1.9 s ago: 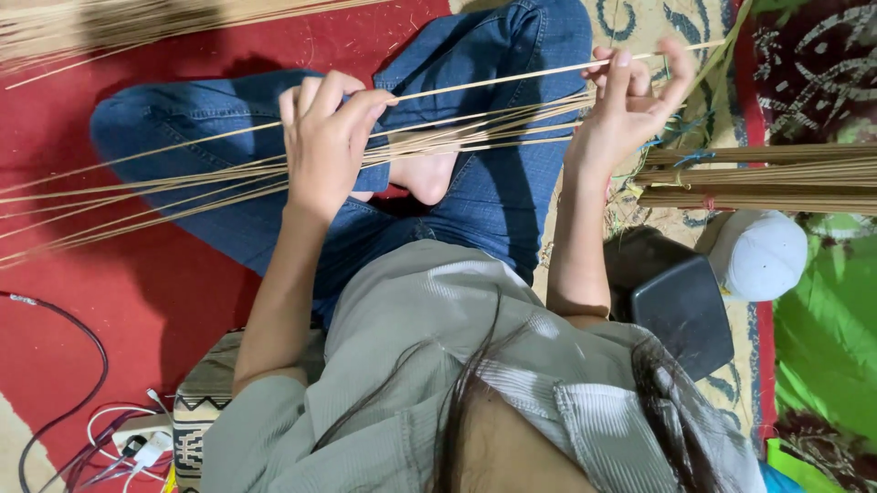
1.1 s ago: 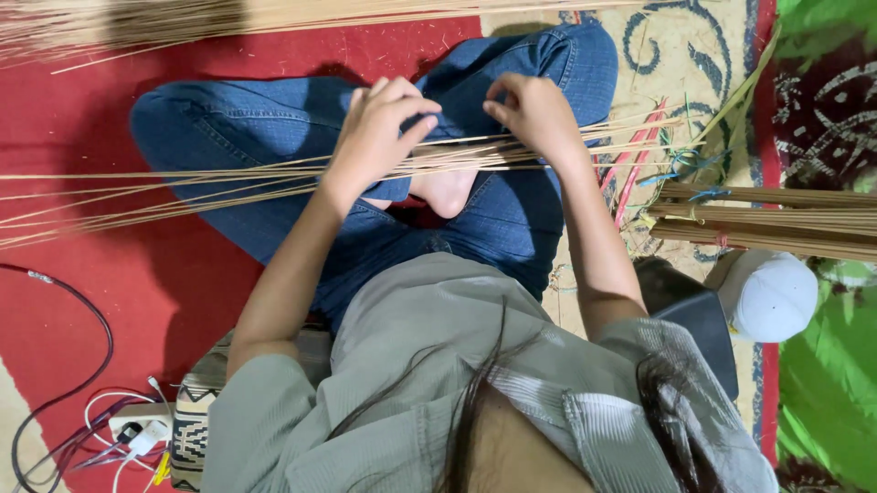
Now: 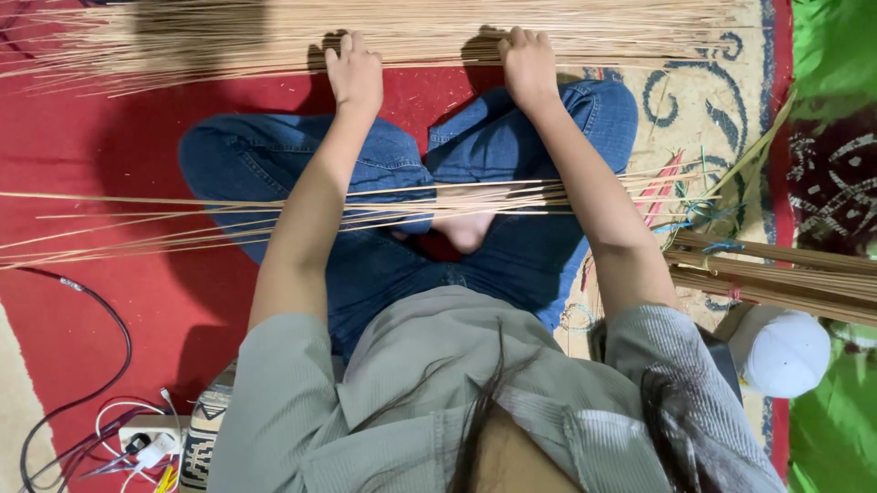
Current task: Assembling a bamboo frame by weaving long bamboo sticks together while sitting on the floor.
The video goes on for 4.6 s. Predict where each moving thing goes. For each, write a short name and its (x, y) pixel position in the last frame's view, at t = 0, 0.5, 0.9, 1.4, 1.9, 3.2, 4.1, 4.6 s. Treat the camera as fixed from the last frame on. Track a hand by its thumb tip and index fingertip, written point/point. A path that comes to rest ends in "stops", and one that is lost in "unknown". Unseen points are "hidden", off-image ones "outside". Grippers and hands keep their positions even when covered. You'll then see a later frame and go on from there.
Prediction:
long thin bamboo stick: hidden (427, 66) (453, 133) (443, 122) (391, 126) (352, 149) (474, 138) (516, 169)
left hand: (373, 69)/(373, 62) (456, 123)/(443, 126) (429, 128)/(462, 129) (364, 108)/(379, 125) (349, 120)/(371, 120) (436, 149)/(451, 143) (383, 134)/(395, 115) (385, 149)/(407, 139)
right hand: (516, 56)/(508, 50) (555, 80)/(552, 83) (567, 133)/(576, 131) (673, 149)/(712, 153) (672, 157)/(673, 144) (619, 158)/(630, 130) (739, 175)/(813, 167) (722, 216)/(741, 236)

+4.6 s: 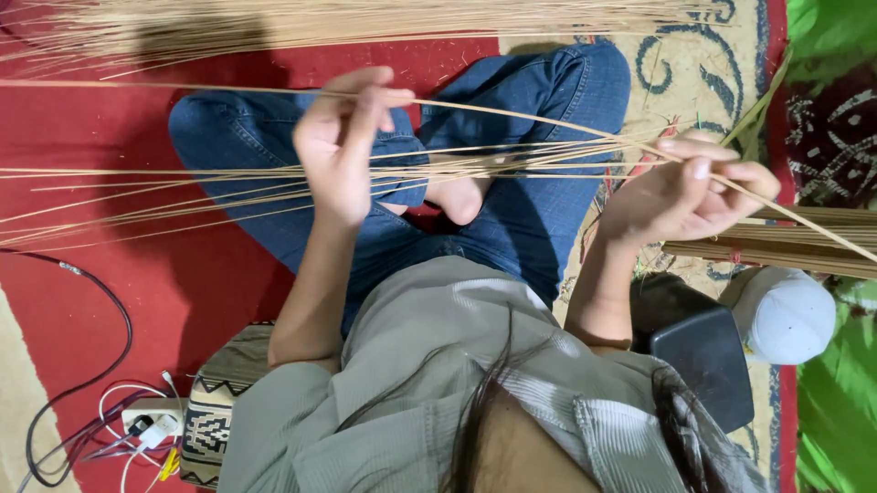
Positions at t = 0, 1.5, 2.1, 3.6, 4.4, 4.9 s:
long thin bamboo stick: (500, 112) (638, 135) (634, 179) (642, 126) (576, 106) (521, 111)
left hand: (371, 93)/(393, 85) (408, 84)/(433, 67) (409, 92)/(438, 78) (394, 84)/(428, 81) (388, 80)/(424, 91) (421, 97)/(448, 97)
right hand: (707, 154)/(726, 172) (651, 128)/(685, 133) (542, 135)/(558, 150) (568, 105)/(582, 100) (581, 105)/(598, 102) (557, 108)/(572, 110)

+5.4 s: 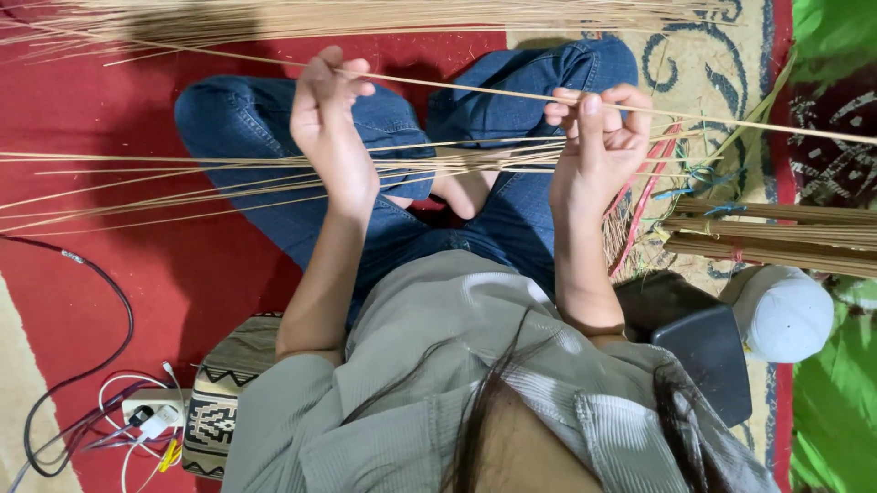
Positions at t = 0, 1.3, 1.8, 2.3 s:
long thin bamboo stick: (466, 88) (420, 79) (387, 94) (354, 100)
left hand: (323, 72)/(343, 59) (346, 72)/(356, 48) (442, 93)/(443, 78) (452, 98)/(451, 83)
right hand: (589, 99)/(605, 96) (634, 90)/(643, 90) (585, 98)/(589, 90) (569, 102)/(565, 92)

